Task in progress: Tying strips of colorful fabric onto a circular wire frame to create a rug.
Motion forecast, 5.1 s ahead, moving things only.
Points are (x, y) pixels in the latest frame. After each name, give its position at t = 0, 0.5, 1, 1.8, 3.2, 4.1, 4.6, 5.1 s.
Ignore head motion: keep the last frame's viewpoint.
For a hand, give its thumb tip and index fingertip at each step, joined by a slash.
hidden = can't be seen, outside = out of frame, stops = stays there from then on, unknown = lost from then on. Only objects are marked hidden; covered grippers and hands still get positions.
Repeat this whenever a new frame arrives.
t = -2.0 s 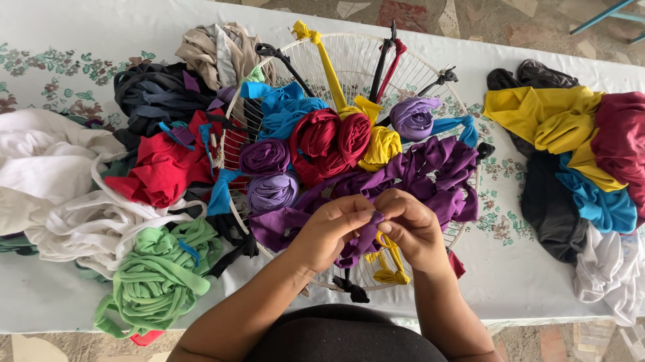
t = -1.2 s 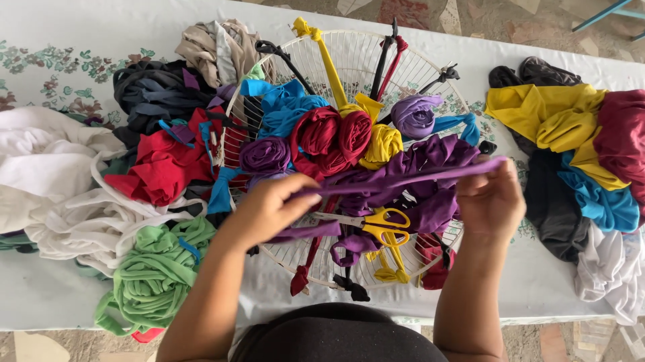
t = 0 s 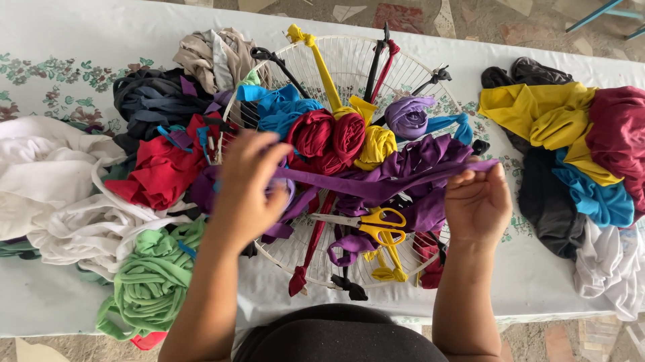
long purple fabric strip: (373, 188) (341, 183) (318, 203) (374, 190) (339, 185) (377, 211) (383, 221) (385, 220)
left hand: (280, 182)/(285, 148) (382, 233)/(376, 222) (273, 168)/(274, 158) (383, 214)/(380, 207) (325, 193)/(327, 190) (381, 221)/(379, 213) (385, 230)/(381, 219) (387, 232)/(383, 221)
right hand: (501, 170)/(489, 168) (386, 226)/(392, 222) (361, 236)/(357, 214) (387, 192)/(388, 176) (380, 201)/(373, 202) (393, 228)/(393, 211) (390, 225)/(394, 213) (393, 223)/(392, 218)

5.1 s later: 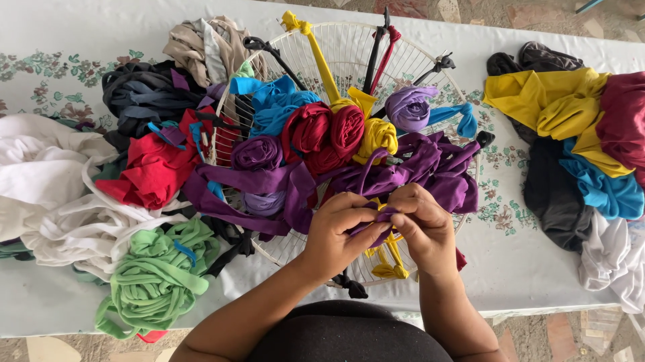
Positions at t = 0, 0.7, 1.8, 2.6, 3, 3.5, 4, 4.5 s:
long purple fabric strip: (381, 216) (379, 217) (373, 216) (377, 215) (378, 215) (375, 211) (374, 209) (359, 200)
left hand: (384, 228)/(379, 217) (381, 228)/(378, 214) (375, 226)/(374, 213) (372, 223)/(370, 213) (376, 224)/(371, 213) (372, 217)/(365, 210) (372, 218)/(368, 209) (361, 206)/(360, 197)
right hand: (389, 219)/(389, 214) (387, 218)/(392, 216) (383, 224)/(388, 220) (384, 218)/(387, 210) (383, 213)/(386, 213) (385, 218)/(389, 210) (377, 218)/(386, 213) (376, 220)/(373, 204)

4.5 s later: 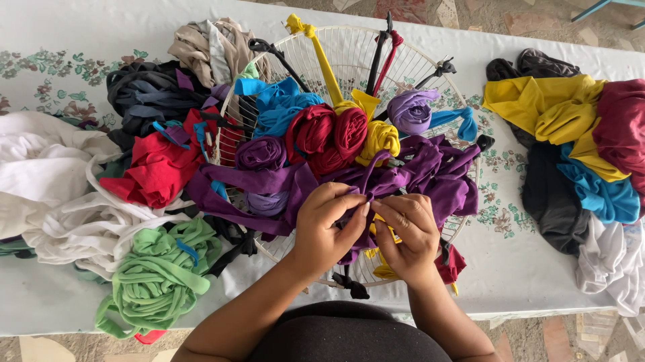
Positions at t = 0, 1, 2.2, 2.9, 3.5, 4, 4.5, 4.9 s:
long purple fabric strip: (363, 199) (373, 204) (320, 178) (373, 205) (377, 204) (352, 184) stops
yellow-handled scissors: hidden hidden (433, 209) (415, 200) (424, 203) (398, 209) (378, 212) (378, 213)
left hand: (365, 206)/(364, 197) (381, 221)/(379, 208) (312, 169)/(309, 164) (373, 217)/(371, 207) (379, 218)/(377, 209) (361, 187)/(357, 182) stops
right hand: (379, 220)/(377, 203) (383, 208)/(390, 204) (448, 233)/(453, 189) (386, 216)/(402, 184) (389, 215)/(412, 187) (381, 223)/(393, 188) (364, 250)/(379, 199) (364, 245)/(379, 201)

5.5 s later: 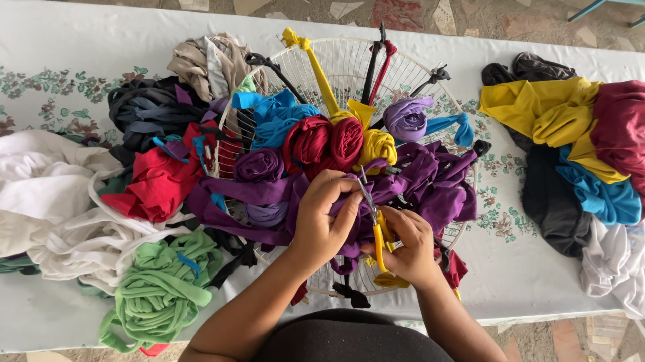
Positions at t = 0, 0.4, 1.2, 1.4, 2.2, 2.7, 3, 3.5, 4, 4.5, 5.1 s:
long purple fabric strip: (351, 192) (357, 194) (360, 195) (362, 193) (361, 193) (355, 195) (356, 196) (357, 197) (357, 195) (354, 197) (376, 209)
yellow-handled scissors: (376, 219) (383, 219) (383, 221) (383, 220) (381, 219) (380, 221) (380, 223) (381, 222) (381, 221) (410, 145) (409, 142)
left hand: (360, 194)/(357, 190) (369, 197)/(366, 191) (373, 199)/(368, 193) (371, 198)/(367, 193) (369, 198)/(366, 194) (367, 200)/(362, 194) (368, 202)/(362, 195) (367, 204)/(361, 199) (366, 204)/(360, 197) (362, 207)/(358, 200) (382, 220)/(371, 203)
right hand: (358, 250)/(379, 206) (362, 249)/(384, 207) (362, 247)/(384, 206) (362, 249)/(384, 206) (359, 249)/(381, 206) (360, 252)/(383, 207) (364, 259)/(379, 210) (363, 258)/(380, 214) (364, 257)/(383, 215) (414, 191)/(434, 143) (395, 207)/(388, 203)

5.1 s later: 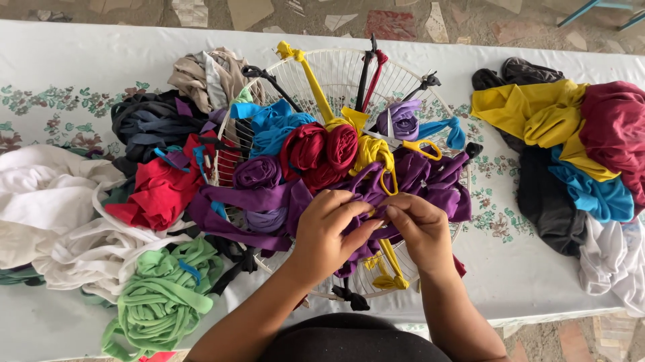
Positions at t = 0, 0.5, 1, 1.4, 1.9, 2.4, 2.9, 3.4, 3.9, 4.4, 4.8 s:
long purple fabric strip: (371, 213) (373, 217) (327, 194) (342, 200) (365, 217) (375, 228) (373, 228) (365, 218) (375, 218) (373, 223) (365, 241)
left hand: (377, 223)/(365, 207) (372, 220)/(369, 213) (335, 201)/(322, 164) (342, 206)/(347, 197) (368, 221)/(366, 212) (374, 235)/(369, 227) (369, 241)/(362, 232) (362, 225)/(358, 219) (372, 230)/(374, 221) (369, 229)/(361, 226) (367, 239)/(360, 235)
right hand: (390, 210)/(384, 207) (385, 221)/(384, 213) (402, 181)/(405, 179) (387, 204)/(388, 198) (390, 210)/(385, 207) (396, 225)/(387, 222) (390, 225)/(383, 221) (393, 215)/(383, 214) (387, 221)/(379, 216) (376, 229)/(379, 222) (372, 245)/(377, 241)

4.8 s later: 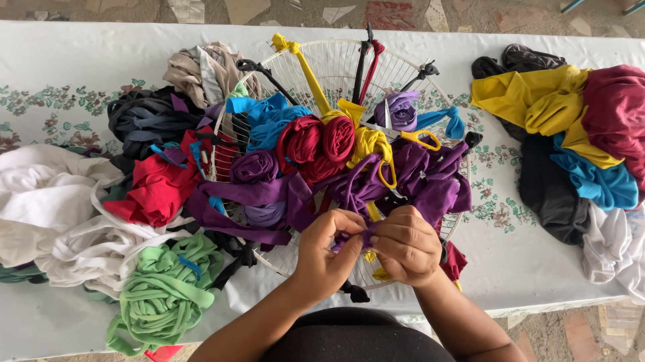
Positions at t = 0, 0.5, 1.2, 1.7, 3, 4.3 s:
long purple fabric strip: (363, 237) (368, 238) (371, 234) (377, 240) (380, 227) (385, 210)
left hand: (365, 236)/(358, 231) (365, 240)/(361, 235) (367, 235)/(369, 228) (373, 244)/(376, 233) (378, 244)/(374, 233) (380, 217)/(377, 209)
right hand: (370, 242)/(375, 237) (375, 247)/(380, 243) (383, 233)/(381, 225) (387, 233)/(381, 231) (398, 212)/(392, 214) (393, 214)/(396, 208)

